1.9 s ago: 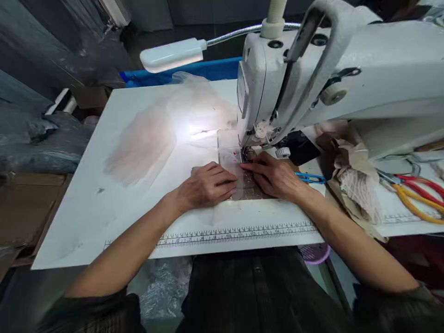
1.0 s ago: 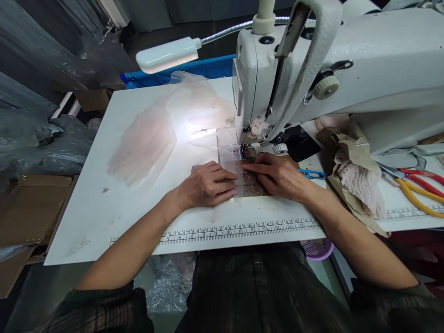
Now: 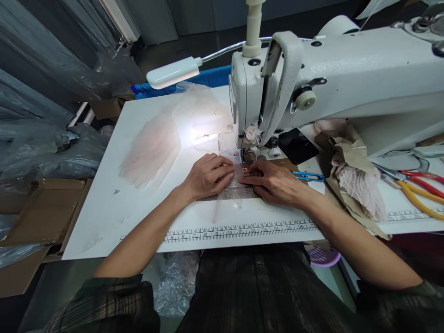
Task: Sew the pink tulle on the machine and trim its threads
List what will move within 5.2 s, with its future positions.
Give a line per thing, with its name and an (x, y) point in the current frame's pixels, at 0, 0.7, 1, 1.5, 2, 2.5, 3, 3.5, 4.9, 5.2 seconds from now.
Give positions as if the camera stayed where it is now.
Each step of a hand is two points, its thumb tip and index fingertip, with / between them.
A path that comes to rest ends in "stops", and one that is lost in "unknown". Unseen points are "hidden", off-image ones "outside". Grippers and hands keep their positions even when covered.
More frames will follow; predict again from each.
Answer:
sheer pink tulle piece: (221, 145) (218, 146) (218, 145) (216, 139) (215, 138) (214, 137) (215, 139) (217, 136) (218, 143) (217, 141)
left hand: (232, 175)/(234, 173) (235, 180)/(240, 169) (235, 178)/(240, 166) (235, 175)/(241, 161) (236, 174)/(240, 162) (239, 173)/(240, 163) (237, 178)/(241, 168) (239, 170)/(239, 157) (241, 187)/(242, 186) (240, 190)/(242, 186)
right hand: (254, 185)/(240, 183) (254, 185)/(240, 183) (254, 183)/(241, 180) (255, 180)/(241, 175) (254, 180)/(241, 175) (253, 180)/(241, 174) (253, 178)/(242, 171) (262, 167)/(251, 162) (254, 177)/(243, 170) (253, 178)/(242, 172)

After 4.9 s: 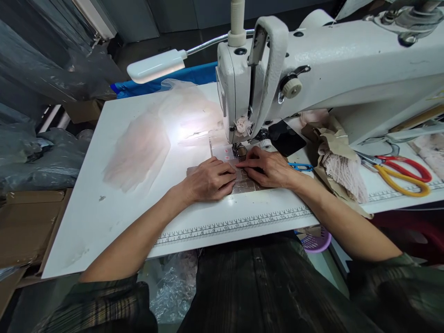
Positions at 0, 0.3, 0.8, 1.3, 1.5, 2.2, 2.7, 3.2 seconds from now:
sheer pink tulle piece: (210, 140) (207, 138) (206, 137) (205, 133) (206, 133) (202, 126) stops
left hand: (235, 182)/(236, 181) (234, 185)/(236, 182) (233, 183)/(236, 176) (232, 177)/(236, 169) (231, 175)/(235, 165) (228, 167)/(233, 156) (228, 166)/(232, 154) (229, 168)/(232, 151)
right hand: (247, 171)/(236, 166) (247, 173)/(235, 168) (244, 170)/(235, 162) (246, 169)/(237, 162) (247, 168)/(237, 162) (249, 161)/(241, 159) (254, 158)/(252, 156) (254, 152)/(254, 152)

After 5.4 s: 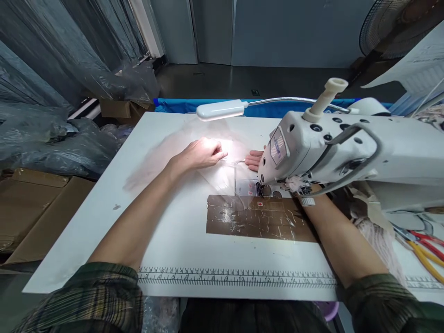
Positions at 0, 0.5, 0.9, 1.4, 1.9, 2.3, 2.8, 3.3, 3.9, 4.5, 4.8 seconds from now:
sheer pink tulle piece: (223, 153) (227, 149) (231, 155) (231, 160) (234, 165) (236, 166) (231, 166) stops
blue thread snips: (321, 221) (321, 221) (321, 221) (324, 222) (302, 220) (285, 218) (268, 199) (264, 198) (265, 212) (264, 214) (272, 215)
left hand: (225, 154)/(218, 160) (239, 161)/(243, 161) (250, 181)/(256, 181) (246, 185)/(245, 184) (251, 191)/(245, 191) (258, 187)/(251, 187) (257, 201)/(247, 193) (250, 202)/(247, 198) (252, 205)/(245, 195) (248, 196)/(245, 192) (249, 203)/(246, 203)

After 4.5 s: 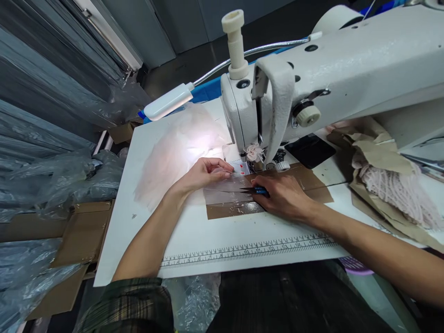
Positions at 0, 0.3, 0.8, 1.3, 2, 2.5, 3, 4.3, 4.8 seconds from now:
sheer pink tulle piece: (208, 154) (210, 156) (206, 166) (203, 167) (204, 175) (208, 173) (212, 176) (221, 181) (223, 177)
blue thread snips: (258, 191) (264, 189) (263, 176) (251, 178) hidden hidden (318, 181) (318, 175) (318, 175)
left hand: (233, 178)/(232, 175) (237, 185)/(235, 185) (232, 206)/(239, 201) (235, 206)/(241, 199) (268, 236)/(258, 211) (259, 227)/(252, 213) (236, 186)/(238, 177) (236, 167)/(240, 172) (228, 153)/(233, 156)
right hand: (255, 194)/(253, 189) (257, 195)/(253, 190) (266, 185)/(260, 168) (261, 183)/(253, 173) (255, 176)/(261, 186) (249, 186)/(264, 194) (302, 184)/(310, 177) unknown

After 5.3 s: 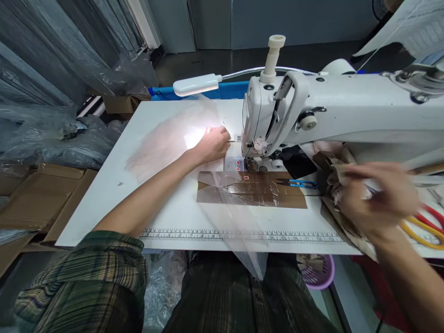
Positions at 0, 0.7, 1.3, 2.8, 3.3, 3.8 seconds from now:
sheer pink tulle piece: (215, 170) (218, 169) (219, 168) (215, 165) (216, 153) (216, 152)
left hand: (226, 145)/(229, 146) (239, 169)/(242, 164) (238, 166)/(242, 164) (234, 148)/(234, 143) (234, 179)/(232, 163) (246, 186)/(241, 183)
right hand: (336, 174)/(328, 166) (249, 184)/(241, 173) (250, 183)/(244, 172) unknown

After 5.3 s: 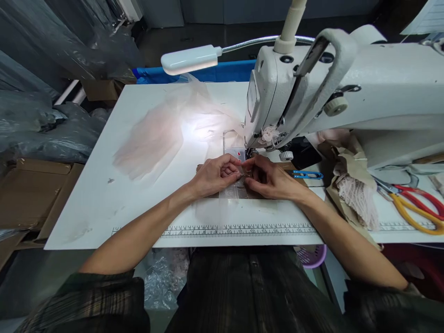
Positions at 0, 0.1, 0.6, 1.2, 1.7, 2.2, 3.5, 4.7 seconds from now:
left hand: (241, 177)/(241, 169) (241, 177)/(241, 169) (242, 180)/(245, 177) (246, 189)/(249, 182) (234, 192)/(229, 190) (223, 189)/(221, 193) (241, 168)/(234, 171) (244, 194)/(244, 193)
right hand: (247, 180)/(245, 172) (245, 179)/(245, 175) (245, 175)/(248, 176) (280, 184)/(277, 177) (247, 182)/(242, 181) (238, 205)/(238, 209) (241, 177)/(246, 178) (277, 218)/(262, 210)

